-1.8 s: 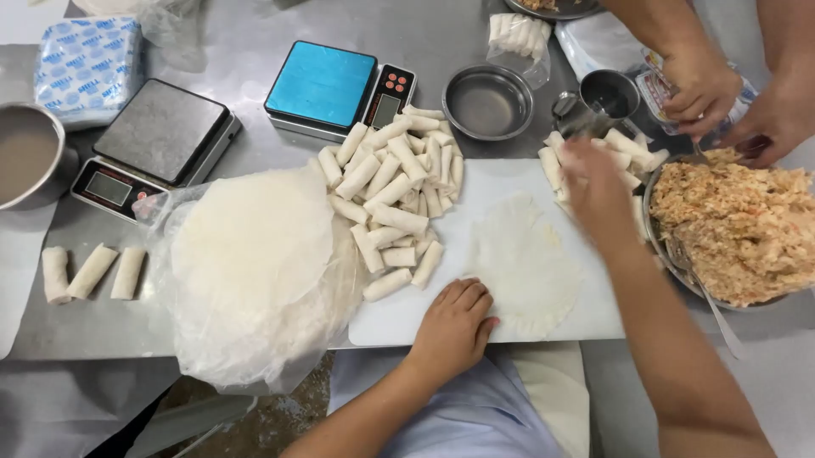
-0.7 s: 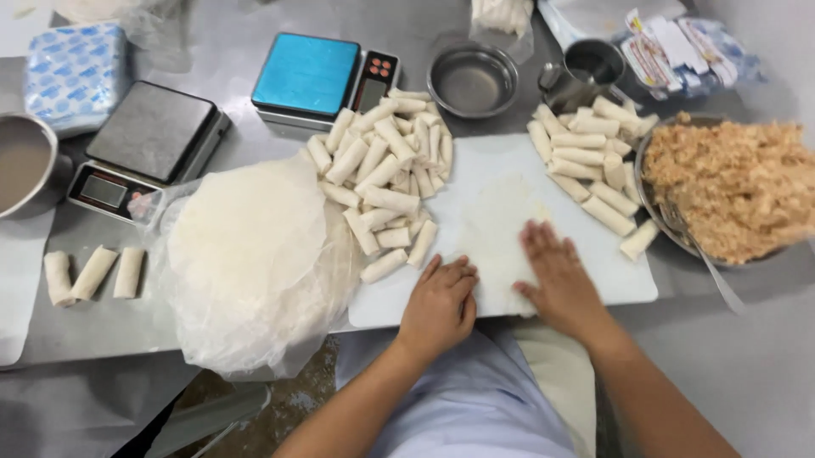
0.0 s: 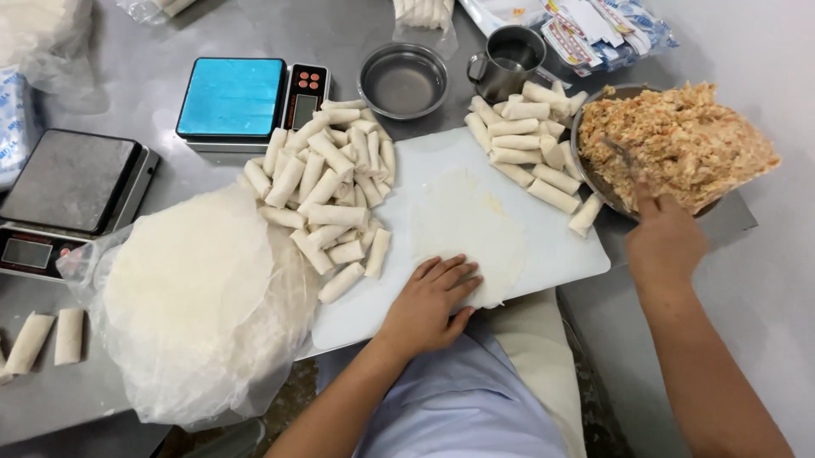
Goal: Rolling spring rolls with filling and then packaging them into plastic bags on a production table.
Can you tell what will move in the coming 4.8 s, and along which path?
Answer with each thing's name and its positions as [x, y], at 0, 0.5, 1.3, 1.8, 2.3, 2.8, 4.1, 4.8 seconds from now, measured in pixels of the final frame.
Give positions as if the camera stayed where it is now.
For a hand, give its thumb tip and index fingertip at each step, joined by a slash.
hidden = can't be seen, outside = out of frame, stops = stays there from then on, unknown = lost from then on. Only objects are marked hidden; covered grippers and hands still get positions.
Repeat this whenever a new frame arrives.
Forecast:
spring roll wrapper with filling: [467, 233] [467, 233] [467, 233] [467, 233] [481, 223] [470, 230] [457, 202] [456, 214]
metal fork: [637, 176] [637, 211] [529, 260] [538, 246] [628, 208] stops
left hand: [470, 309]/[481, 280] [471, 307]/[481, 276] [446, 289]/[454, 287] [449, 281]/[444, 294] [458, 246]/[476, 231] [446, 253]/[457, 236] [439, 230]/[450, 216] [444, 219]/[447, 214]
right hand: [654, 226]/[640, 182] [665, 240]/[646, 243] [572, 260]/[548, 255] [590, 269]/[563, 266] [495, 241]/[499, 216] [486, 236]/[521, 247] [468, 226]/[466, 214] [470, 224]/[469, 215]

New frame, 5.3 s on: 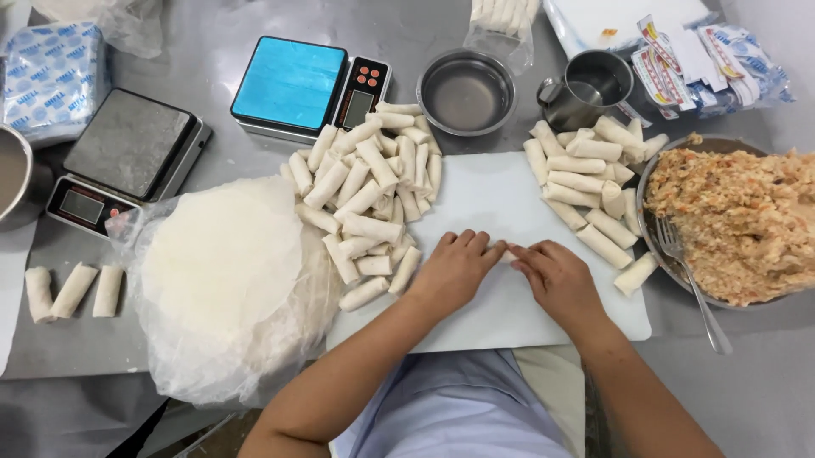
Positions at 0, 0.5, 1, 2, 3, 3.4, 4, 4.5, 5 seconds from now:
spring roll wrapper with filling: [508, 253] [513, 258] [507, 252] [438, 333] hidden hidden hidden hidden hidden
clear plastic bag of spring rolls: [502, 24] [502, 24] [502, 24] [470, 232] [470, 245] stops
bunch of spring rolls: hidden hidden hidden hidden [339, 302] [350, 295] [353, 289] [341, 323] [349, 316]
left hand: [483, 263]/[498, 244] [493, 258]/[499, 247] [488, 248]/[492, 232] [439, 320]/[457, 292] [332, 288]/[330, 262] [335, 287]/[334, 264] [357, 288]/[336, 269] [332, 316]/[320, 293] [340, 307]/[326, 287]
right hand: [514, 264]/[513, 252] [507, 283]/[520, 235] [521, 246]/[530, 234] [554, 215]/[527, 207] [364, 244]/[360, 231] [362, 280]/[357, 270] [384, 286]/[377, 255] [375, 269]/[366, 255] [385, 300]/[390, 262]

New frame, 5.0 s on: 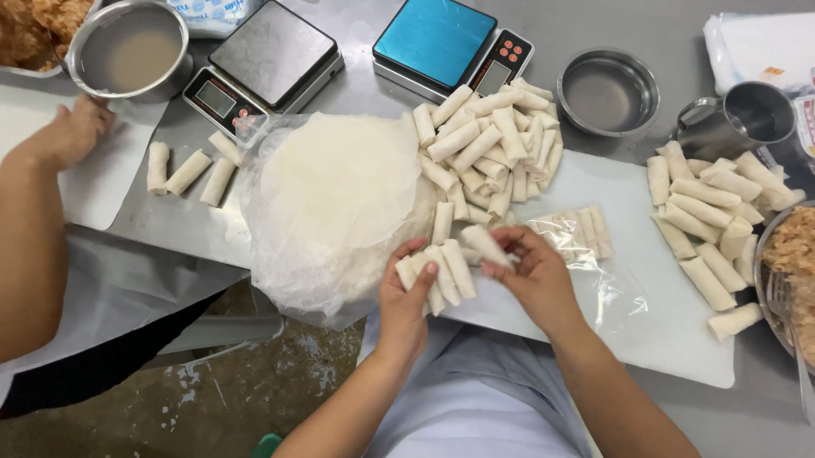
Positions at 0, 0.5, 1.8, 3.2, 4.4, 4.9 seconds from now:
clear plastic bag of spring rolls: [570, 244] [570, 244] [570, 244] [618, 269] [615, 279] [618, 282]
bunch of spring rolls: [437, 275] [515, 284] [534, 278] [708, 379] [678, 327] [700, 328]
left hand: [434, 264]/[420, 242] [491, 280]/[475, 242] [479, 267]/[461, 228] [612, 345]/[618, 352] [607, 369]/[608, 375] [587, 377]/[593, 380]
right hand: [482, 270]/[495, 235] [525, 297]/[528, 268] [522, 300]/[549, 249] [622, 388]/[652, 355] [607, 369]/[643, 330] [602, 360]/[656, 329]

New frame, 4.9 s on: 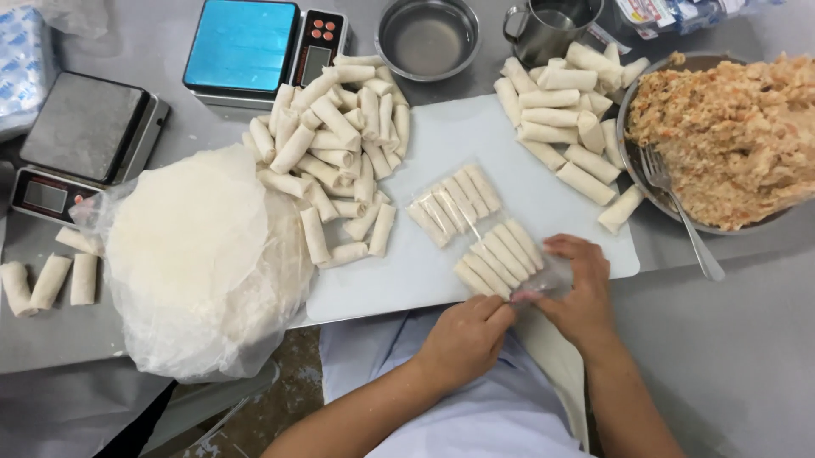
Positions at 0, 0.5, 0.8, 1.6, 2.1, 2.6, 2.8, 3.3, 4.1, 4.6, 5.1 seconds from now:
bunch of spring rolls: hidden hidden hidden hidden [386, 233] [417, 232] [418, 246] [459, 233] [449, 218] [443, 227] [454, 207]
left hand: [499, 322]/[503, 324] [493, 331]/[499, 331] [495, 330]/[502, 331] [398, 292]/[410, 265] [409, 239]/[384, 203] [419, 228]/[415, 191] [427, 236]/[422, 212] [460, 212]/[465, 190] [467, 209]/[451, 182] [460, 223]/[438, 190] [453, 202]/[438, 172]
right hand: [512, 298]/[548, 250] [509, 290]/[525, 231] [530, 267]/[543, 255] [578, 229]/[586, 219] [494, 210]/[491, 185] [430, 260]/[435, 225] [533, 174]/[553, 156] [477, 248]/[488, 218] [531, 178]/[547, 152] [490, 225]/[487, 227] [478, 221]/[493, 177]

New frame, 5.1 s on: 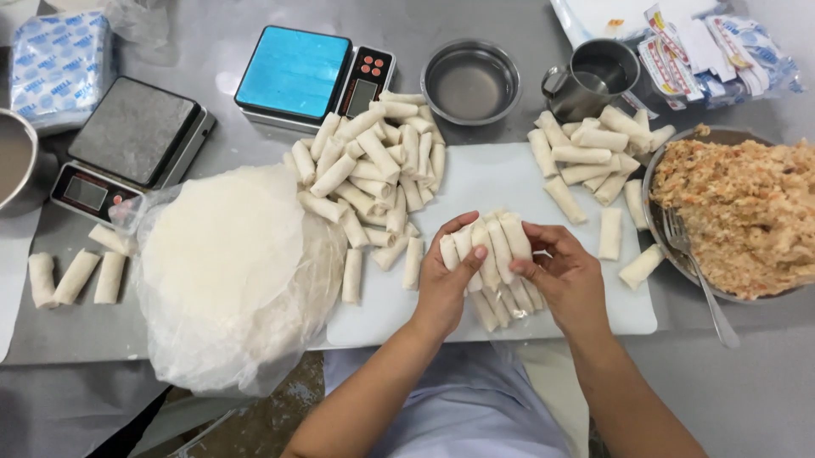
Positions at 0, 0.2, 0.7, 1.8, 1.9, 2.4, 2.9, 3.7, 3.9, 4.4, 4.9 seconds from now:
bunch of spring rolls: [485, 249] [474, 240] [426, 234] [392, 256] [394, 262] [410, 269] [356, 291] [362, 291] [362, 290] [341, 294] [383, 301]
clear plastic bag: hidden hidden hidden hidden hidden hidden hidden hidden [621, 5] [534, 60] [484, 256]
left hand: [486, 246]/[473, 215] [490, 245]/[463, 208] [423, 229]/[416, 197] [394, 246]/[384, 225] [394, 251]/[385, 231] [408, 262]/[399, 234] [352, 289]/[340, 259] [359, 287]/[348, 260] [360, 285]/[349, 260] [331, 283]/[326, 262] [383, 298]/[367, 261]
right hand: [508, 266]/[525, 226] [498, 264]/[494, 226] [590, 9]/[590, 14] [632, 5]/[637, 5] [676, 14]/[678, 8] outside/[802, 106] [580, 23]/outside [592, 30]/[603, 30] [609, 10]/[609, 17] [596, 45]/[591, 25] [495, 192]/[496, 187]

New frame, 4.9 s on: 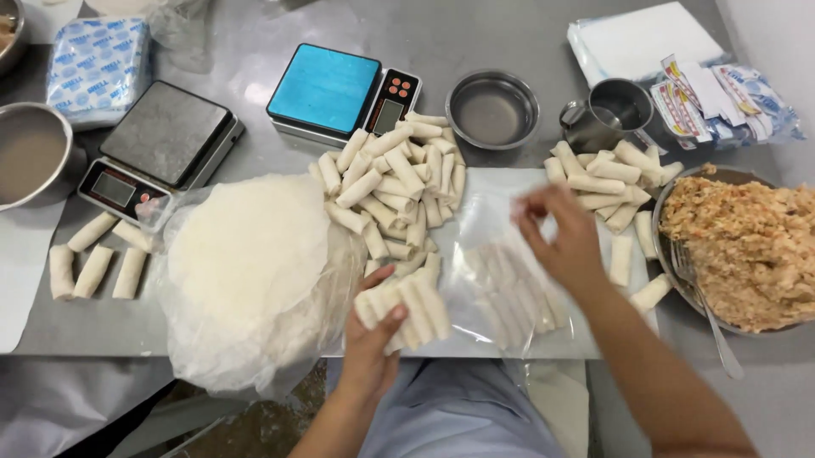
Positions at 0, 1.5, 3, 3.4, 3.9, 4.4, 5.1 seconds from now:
bunch of spring rolls: [404, 312] [628, 307] [575, 301] [581, 314] [561, 289] [561, 275] [583, 275]
clear plastic bag: [503, 274] [509, 256] [501, 268] [514, 269] [522, 260] [528, 260] [560, 256]
left hand: [405, 309]/[389, 272] [453, 246]/[444, 232] [525, 306]/[565, 272] [561, 313]/[595, 272] [566, 335]/[599, 306] [583, 339]/[620, 309] [594, 358]/[630, 349]
right hand: [517, 213]/[518, 209] [617, 335]/[656, 294] [578, 329]/[601, 271] [557, 338]/[595, 288] [554, 333]/[587, 287] [566, 323]/[609, 274] [568, 311]/[634, 268]

